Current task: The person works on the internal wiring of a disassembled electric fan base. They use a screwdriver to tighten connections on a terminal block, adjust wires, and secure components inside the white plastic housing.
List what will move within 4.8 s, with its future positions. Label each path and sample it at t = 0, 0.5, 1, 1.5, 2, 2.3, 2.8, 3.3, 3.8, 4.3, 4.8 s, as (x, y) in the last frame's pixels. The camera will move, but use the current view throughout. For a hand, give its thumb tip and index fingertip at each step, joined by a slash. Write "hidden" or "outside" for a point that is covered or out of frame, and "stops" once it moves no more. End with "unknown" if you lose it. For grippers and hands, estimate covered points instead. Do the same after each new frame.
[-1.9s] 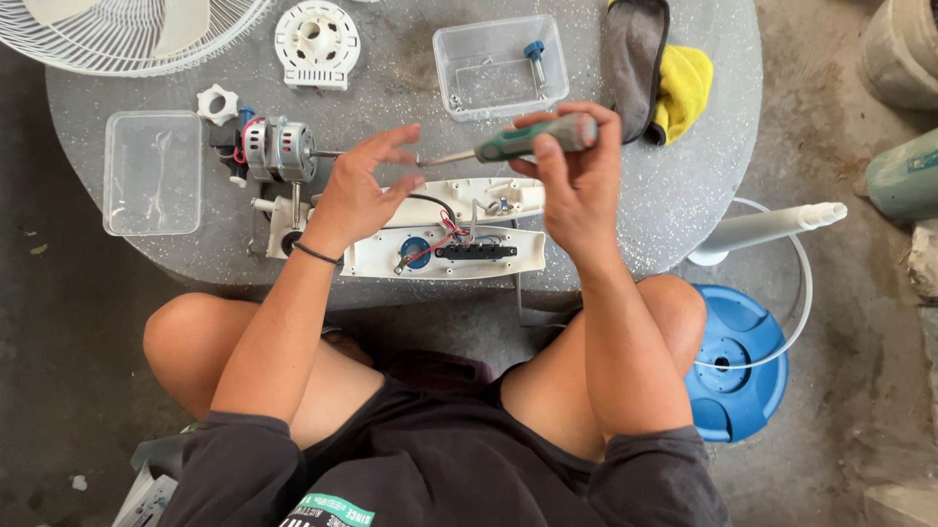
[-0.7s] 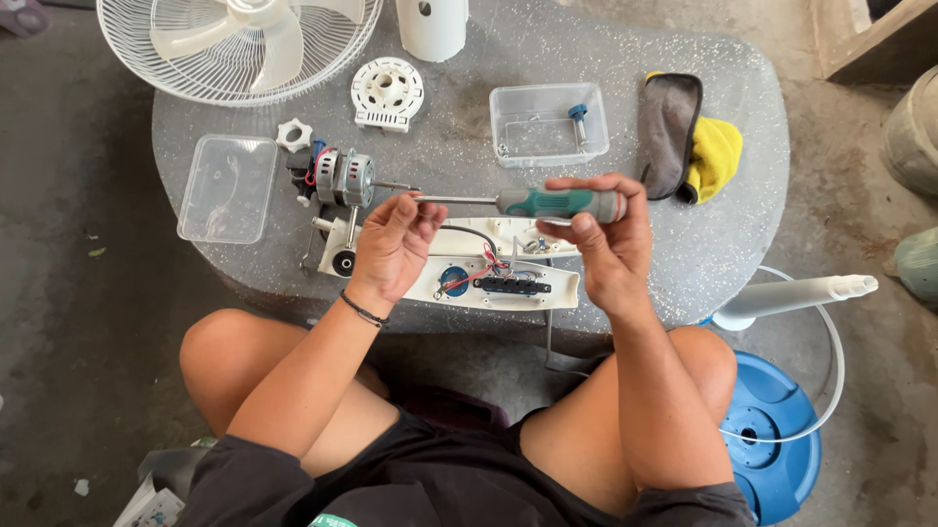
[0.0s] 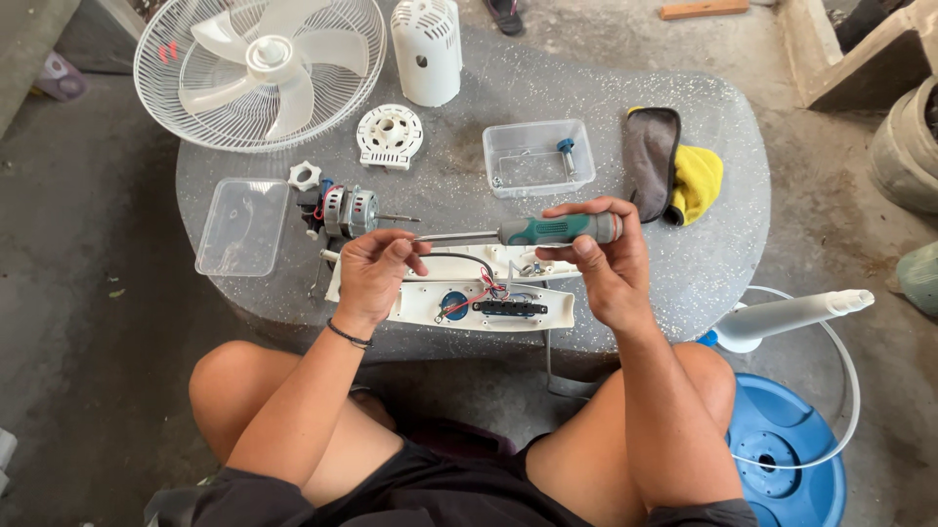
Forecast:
green and grey screwdriver: (535, 231) (531, 232) (526, 234) (522, 237) (520, 239) (518, 243) (520, 240) (521, 241) (550, 233) (635, 298) (617, 301)
left hand: (404, 245)/(411, 236) (417, 257)/(417, 239) (409, 255)/(414, 246) (405, 257)/(409, 246) (406, 258)/(408, 246) (406, 261)/(414, 254) (413, 254)/(411, 240) (411, 259)/(412, 248) (433, 265)/(438, 230) (526, 344)/(532, 303) (527, 340)/(537, 311)
right hand: (580, 238)/(587, 208) (576, 240)/(582, 212) (574, 238)/(580, 211) (572, 243)/(579, 213) (568, 247)/(576, 215) (567, 253)/(577, 221) (567, 248)/(577, 218) (567, 250)/(576, 220) (602, 233)/(606, 213) (663, 292)/(688, 279) (628, 297)/(658, 278)

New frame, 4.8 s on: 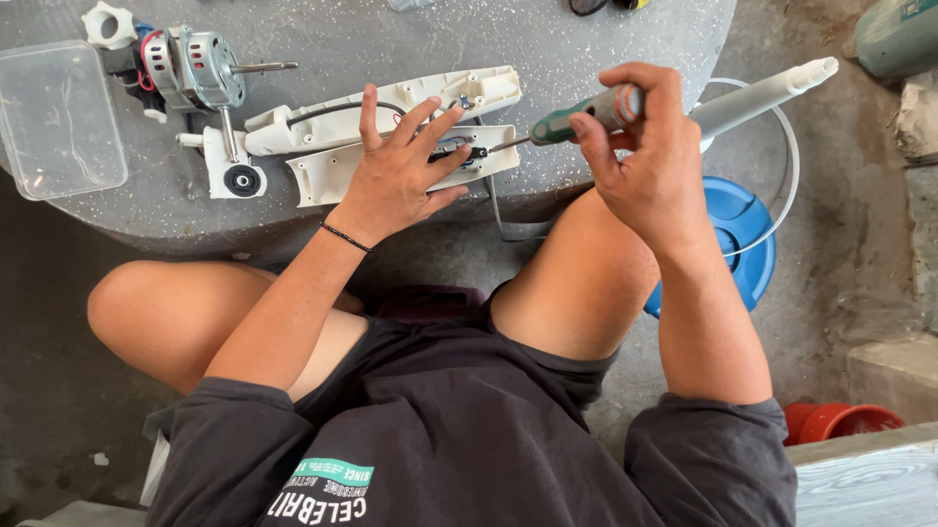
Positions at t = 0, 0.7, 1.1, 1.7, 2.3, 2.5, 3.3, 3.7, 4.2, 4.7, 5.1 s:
green and grey screwdriver: (561, 124) (535, 119) (505, 113) (485, 124) (488, 128) (489, 123) (488, 107) (484, 108) (486, 115) (491, 111) (493, 103)
right hand: (575, 117)/(612, 80) (534, 113)/(566, 65) (482, 121)/(482, 72) (472, 106)/(470, 72) (477, 103)/(486, 71) (472, 107)/(492, 65) (474, 101)/(478, 64) (467, 119)/(477, 71) (483, 120)/(473, 82) (494, 115)/(480, 79) (465, 102)/(501, 55)

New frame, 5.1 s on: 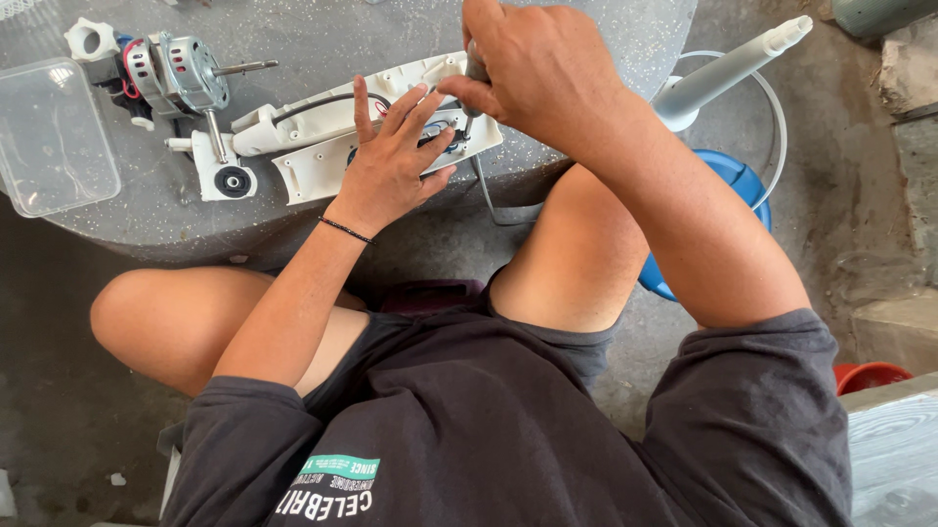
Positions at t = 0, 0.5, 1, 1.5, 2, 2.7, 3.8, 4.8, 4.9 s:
green and grey screwdriver: (475, 85) (475, 85) (467, 94) (459, 86) stops
white housing half with blue button panel: (391, 154) (392, 155) (396, 155) (393, 151) (392, 142) (387, 145) (379, 139) (396, 150) (395, 150)
left hand: (449, 169)/(451, 138) (449, 168)/(452, 135) (410, 198)/(357, 111) (388, 186)/(357, 130) (392, 183)/(355, 137) (384, 198)/(335, 144) (365, 186)/(310, 129) (386, 185)/(348, 139) (378, 179)/(347, 136)
right hand: (447, 86)/(479, 36) (453, 85)/(463, 48) (481, 96)/(443, 67) (467, 86)/(432, 53) (463, 81)/(429, 51) (463, 80)/(428, 49) (458, 71)/(426, 40) (469, 75)/(428, 48) (473, 73)/(432, 45)

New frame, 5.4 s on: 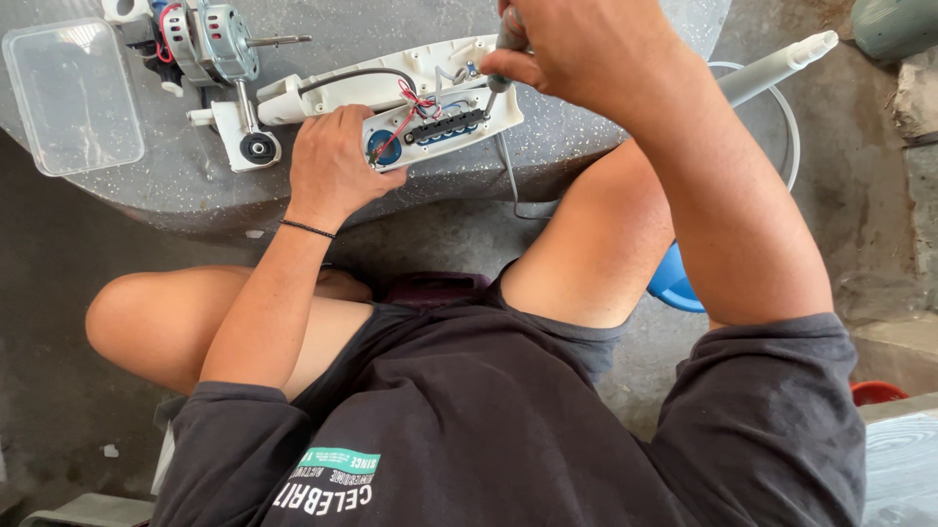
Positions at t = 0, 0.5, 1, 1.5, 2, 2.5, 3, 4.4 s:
green and grey screwdriver: (503, 70) (501, 79) (494, 77) (486, 75) (467, 56) (622, 20) (577, 9) (577, 9)
white housing half with blue button panel: (413, 135) (413, 135) (413, 136) (413, 136) (415, 135) (410, 140) (404, 141) (394, 138)
left hand: (399, 164)/(370, 118) (398, 165)/(369, 118) (396, 166)/(369, 119) (395, 168)/(371, 120) (393, 169)/(369, 118) (386, 164)/(385, 175) (370, 141)/(375, 195) (400, 146)/(354, 131)
right hand: (487, 67)/(520, 33) (488, 73)/(532, 40) (504, 55)/(490, 38) (523, 66)/(509, 45) (522, 66)/(508, 41) outside (533, 63)/(536, 22) (486, 89)/(476, 81)

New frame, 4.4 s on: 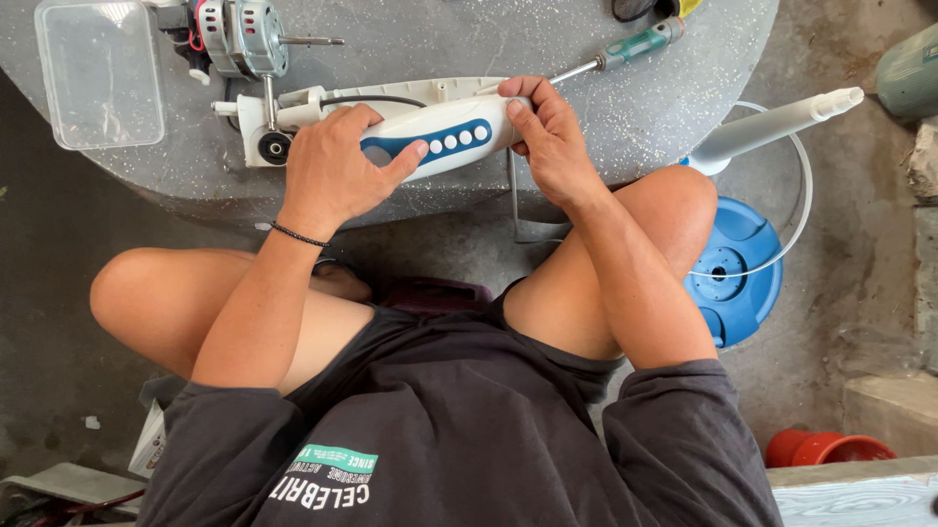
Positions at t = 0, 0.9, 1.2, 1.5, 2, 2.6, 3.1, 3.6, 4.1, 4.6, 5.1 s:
green and grey screwdriver: (624, 50) (624, 50) (624, 50) (624, 50) (624, 50) (624, 50) (624, 50) (624, 50) (624, 50) (620, 55) (656, 86)
white housing half with blue button panel: (416, 142) (422, 141) (424, 141) (422, 132) (425, 137) (427, 138) (424, 139) (425, 136) (441, 164) (433, 167) (430, 172)
left hand: (422, 151)/(377, 130) (400, 184)/(391, 115) (404, 180)/(396, 114) (402, 153)/(454, 141) (408, 172)/(444, 130) (407, 163)/(446, 128) (408, 177)/(428, 115) (406, 177)/(425, 111) (404, 185)/(409, 168) (423, 215)/(419, 188) (420, 211)/(407, 164)
right hand: (514, 101)/(504, 92) (499, 127)/(515, 87) (511, 121)/(520, 87) (523, 121)/(522, 87) (507, 125)/(524, 87) (494, 133)/(526, 92) (503, 131)/(527, 93) (523, 124)/(535, 77) (520, 183)/(525, 167) (633, 85)/(629, 44) (631, 102)/(641, 59)

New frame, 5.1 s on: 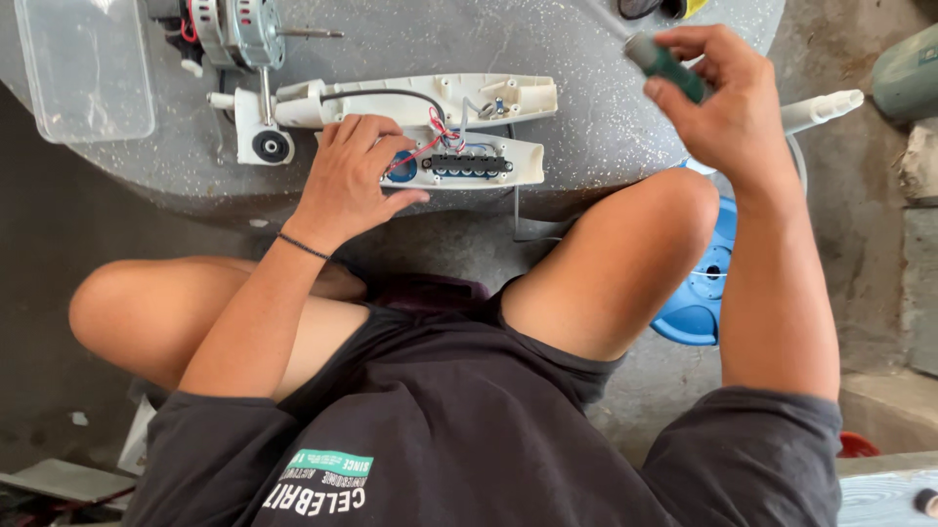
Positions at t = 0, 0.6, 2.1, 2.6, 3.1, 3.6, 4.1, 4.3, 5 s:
green and grey screwdriver: (680, 79) (455, 111) (558, 110) (554, 117) (552, 119) (542, 125) (544, 117) (552, 110) (547, 121)
left hand: (420, 203)/(409, 153) (427, 193)/(410, 164) (457, 189)/(446, 124) stops
right hand: (641, 95)/(653, 51) (443, 127)/(470, 76) (548, 101)/(587, 70) (539, 110)/(585, 80) (539, 114)/(582, 81) (536, 130)/(556, 82) (523, 86)/(590, 83) (526, 80)/(591, 71) (544, 80)/(589, 83)

